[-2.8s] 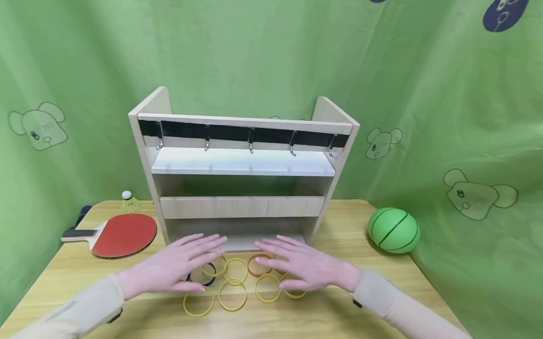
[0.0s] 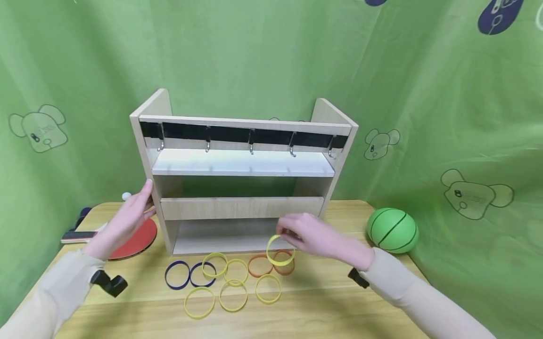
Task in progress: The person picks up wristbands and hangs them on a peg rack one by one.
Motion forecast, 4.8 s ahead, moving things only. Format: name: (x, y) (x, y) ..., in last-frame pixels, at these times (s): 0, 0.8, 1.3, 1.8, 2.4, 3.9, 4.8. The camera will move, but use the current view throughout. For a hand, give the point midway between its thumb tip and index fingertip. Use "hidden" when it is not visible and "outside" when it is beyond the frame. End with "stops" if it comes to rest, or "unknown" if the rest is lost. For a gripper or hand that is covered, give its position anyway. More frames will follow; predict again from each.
yellow wristband: (281, 250) (218, 189) (176, 166) (167, 164) (161, 163) stops
right hand: (293, 235) (233, 171) (191, 145) (184, 144) (186, 149) (306, 257) (306, 251)

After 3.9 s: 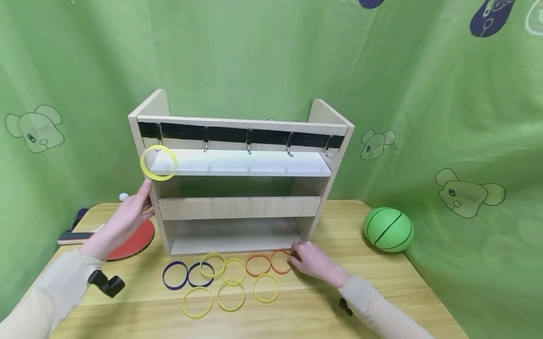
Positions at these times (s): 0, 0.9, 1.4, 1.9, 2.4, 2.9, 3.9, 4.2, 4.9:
orange wristband: (281, 262) (288, 264) (270, 250) (249, 211) (220, 172) (212, 161) (206, 162) stops
right hand: (304, 256) (303, 250) (284, 238) (265, 199) (237, 156) (228, 147) (266, 217) (279, 254) (287, 277)

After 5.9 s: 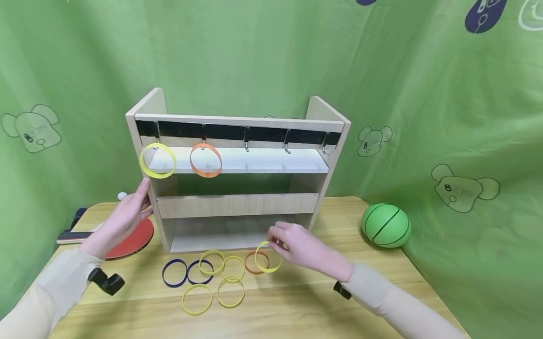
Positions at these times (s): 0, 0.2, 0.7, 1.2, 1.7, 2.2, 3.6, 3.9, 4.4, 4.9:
yellow wristband: (269, 257) (268, 238) (259, 183) (251, 160) (244, 162) stops
orange wristband: (257, 263) (257, 263) (257, 263) (257, 263) (257, 263) (257, 263) (258, 264) (266, 265) (274, 240) (282, 199)
right hand: (283, 242) (281, 226) (276, 169) (270, 146) (272, 155) (276, 226) (280, 253) (282, 248) (288, 226) (298, 185)

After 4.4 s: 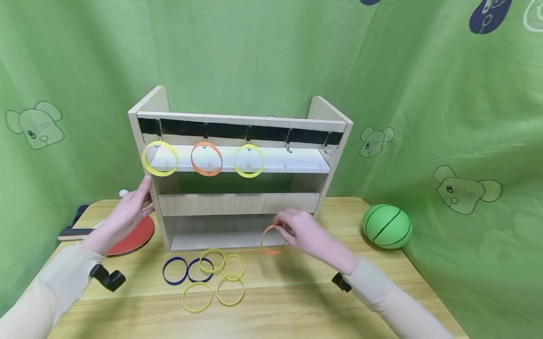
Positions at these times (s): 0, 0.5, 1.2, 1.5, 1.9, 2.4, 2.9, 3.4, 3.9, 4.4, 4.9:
orange wristband: (274, 239) (283, 198) (290, 165) stops
yellow wristband: (231, 290) (231, 290) (231, 290) (231, 290) (231, 290) (231, 290) (231, 290) (229, 291) (238, 292) (253, 275) (281, 244)
right hand: (289, 226) (299, 184) (308, 150) (310, 152) (300, 182) (265, 266) (258, 281) (255, 282) (258, 277) (274, 261) (302, 232)

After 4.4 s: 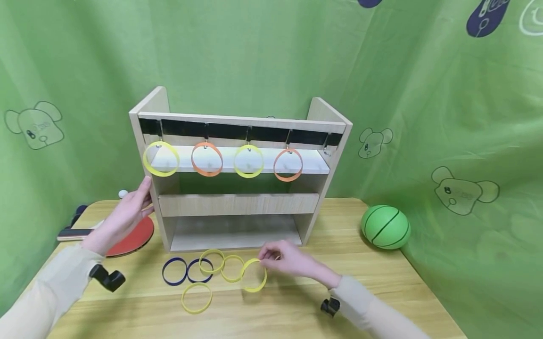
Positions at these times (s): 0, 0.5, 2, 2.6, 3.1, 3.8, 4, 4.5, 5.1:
yellow wristband: (254, 275) (281, 244) (320, 167) stops
right hand: (274, 262) (302, 233) (345, 158) (353, 156) (344, 176) (275, 245) (265, 255) (256, 260) (257, 259)

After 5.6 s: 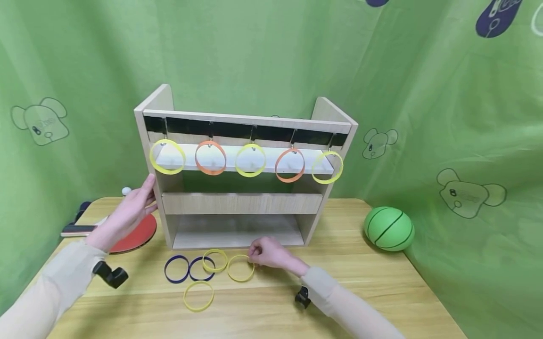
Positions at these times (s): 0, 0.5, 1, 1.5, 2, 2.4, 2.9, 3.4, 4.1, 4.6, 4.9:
yellow wristband: (241, 268) (240, 263) (225, 237) (186, 182) (165, 155) stops
right hand: (263, 258) (261, 250) (247, 224) (214, 168) (190, 142) (186, 144) (190, 142) (220, 202) (240, 254) stops

